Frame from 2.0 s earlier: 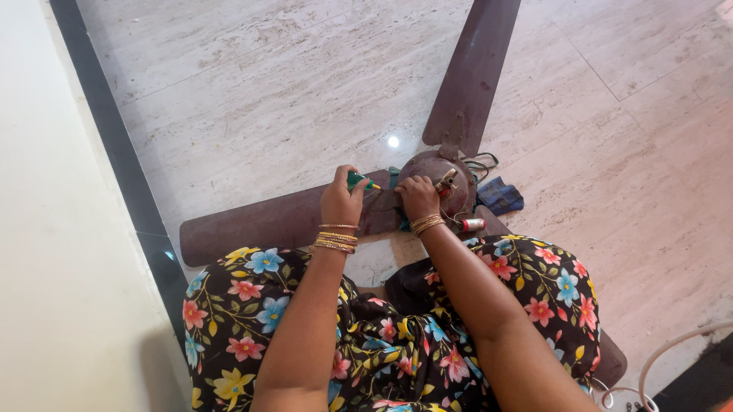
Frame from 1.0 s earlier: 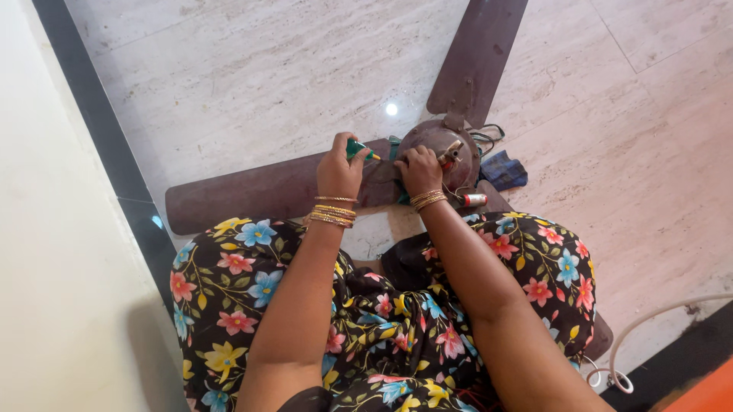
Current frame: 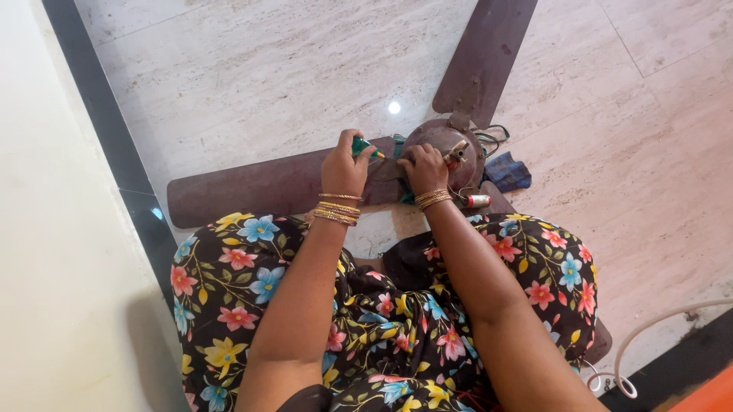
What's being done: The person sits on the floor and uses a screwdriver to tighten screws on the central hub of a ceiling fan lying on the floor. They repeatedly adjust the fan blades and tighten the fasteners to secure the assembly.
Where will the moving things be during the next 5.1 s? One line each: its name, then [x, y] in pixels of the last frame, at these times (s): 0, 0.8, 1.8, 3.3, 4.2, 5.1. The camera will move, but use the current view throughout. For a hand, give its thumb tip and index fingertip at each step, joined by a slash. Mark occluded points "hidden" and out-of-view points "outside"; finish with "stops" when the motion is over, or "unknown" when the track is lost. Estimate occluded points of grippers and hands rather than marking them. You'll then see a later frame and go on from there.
green-handled screwdriver: [368, 149] [371, 146] [369, 145] [397, 152] [434, 139] [434, 143]
left hand: [375, 147]/[359, 137] [380, 147]/[365, 135] [380, 148]/[365, 135] [411, 158]/[393, 140] [379, 190]/[380, 154] [388, 183]/[388, 158]
right hand: [402, 161]/[411, 153] [401, 156]/[410, 157] [400, 160]/[410, 143] [401, 159]/[400, 149] [414, 151]/[414, 148] [412, 153]/[414, 152]

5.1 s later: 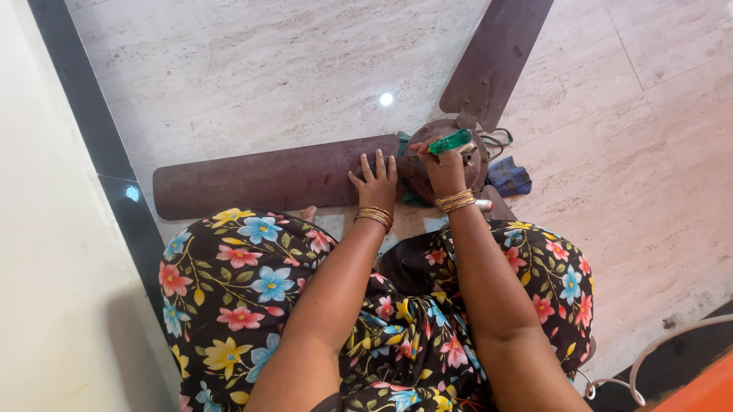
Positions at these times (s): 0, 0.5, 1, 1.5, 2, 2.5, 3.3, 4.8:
right hand: [421, 152]/[423, 152] [422, 150]/[423, 149] [420, 150]/[422, 149] [414, 148]/[422, 144] [420, 146]/[435, 115] [432, 138]/[464, 101] [440, 144]/[440, 122] [444, 146]/[444, 128]

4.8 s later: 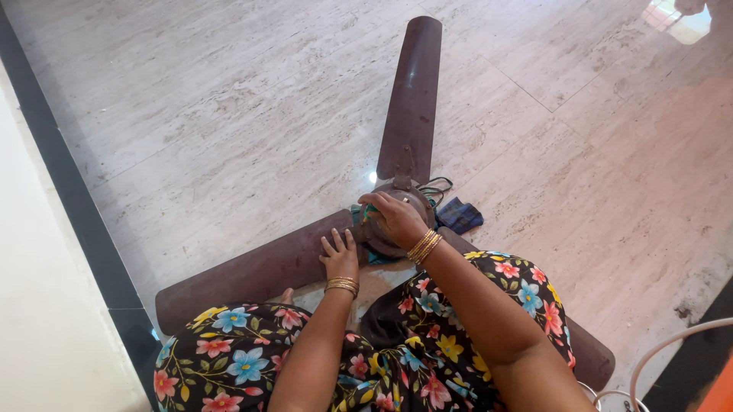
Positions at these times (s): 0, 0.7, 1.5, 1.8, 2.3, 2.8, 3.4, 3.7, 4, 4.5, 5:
left hand: [350, 253]/[346, 231] [349, 253]/[345, 230] [347, 253]/[344, 232] [348, 254]/[345, 231] [348, 252]/[344, 231] [350, 252]/[345, 231] [351, 251]/[345, 231] [351, 252]/[346, 232] [363, 246]/[345, 218] [375, 219]/[365, 210] [373, 225]/[368, 209]
right hand: [368, 214]/[363, 200] [364, 212]/[370, 195] [370, 218]/[359, 195] [361, 213]/[369, 195] [360, 215]/[368, 200] [367, 213]/[370, 201] [364, 216]/[370, 199] [364, 213]/[367, 184] [366, 211]/[361, 197] [368, 219]/[359, 194] [362, 221]/[368, 205]

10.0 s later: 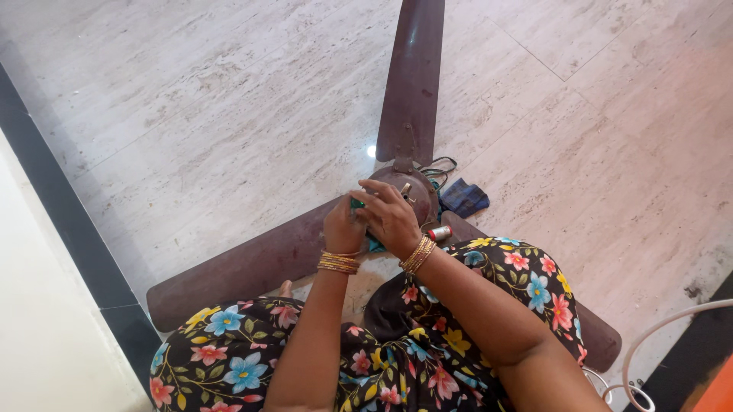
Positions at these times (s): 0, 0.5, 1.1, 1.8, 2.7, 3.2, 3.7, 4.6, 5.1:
green-handled screwdriver: [357, 206] [362, 203] [358, 204] [355, 204] [349, 200] [393, 217] [446, 203] [531, 276] [573, 311]
brown three-blade ceiling fan: [400, 204] [400, 204] [400, 204] [400, 204] [400, 204] [400, 204] [400, 204] [402, 185] [399, 184]
left hand: [364, 208]/[359, 195] [363, 207]/[365, 186] [361, 204]/[361, 192] [356, 206]/[361, 189] [362, 202]/[357, 189] [409, 221]/[396, 204] [352, 213]/[349, 221] [318, 218]/[321, 220] [311, 225]/[319, 226]
right hand: [359, 211]/[354, 191] [357, 209]/[364, 194] [354, 208]/[363, 195] [364, 211]/[361, 193] [380, 223]/[388, 189] [385, 240]/[392, 223] [429, 200]/[432, 203] [540, 280]/[525, 280] [555, 289]/[547, 274]

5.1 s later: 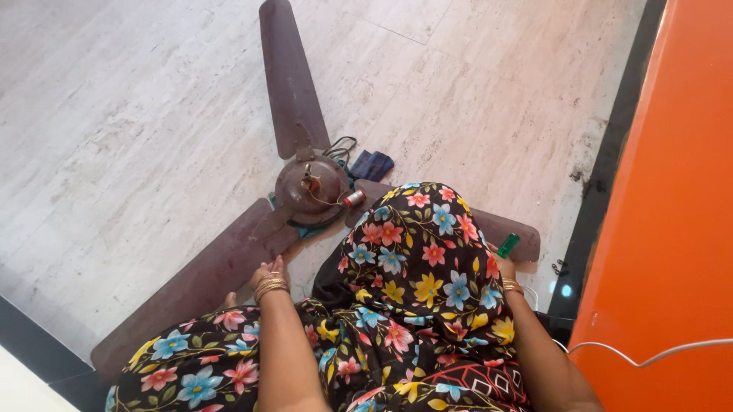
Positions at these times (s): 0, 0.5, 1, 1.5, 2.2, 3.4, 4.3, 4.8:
green-handled screwdriver: [505, 248] [511, 242] [503, 238] [513, 224] [361, 203] [314, 193] [300, 189] [301, 191]
brown three-blade ceiling fan: [312, 190] [318, 192] [314, 190] [314, 188] [309, 178] [297, 202] stops
left hand: [261, 260]/[271, 258] [268, 261]/[276, 262] [266, 255]/[273, 255] [271, 253]/[265, 261] [252, 269]/[243, 288] [181, 267]/[162, 268] [209, 264]/[189, 262] [214, 273]/[192, 268]
right hand: [483, 234]/[475, 225] [486, 236]/[488, 231] [486, 239]/[486, 235] [495, 222]/[494, 218] [340, 208]/[350, 200] [307, 200]/[310, 188] [288, 198]/[301, 183] [288, 199]/[303, 184]

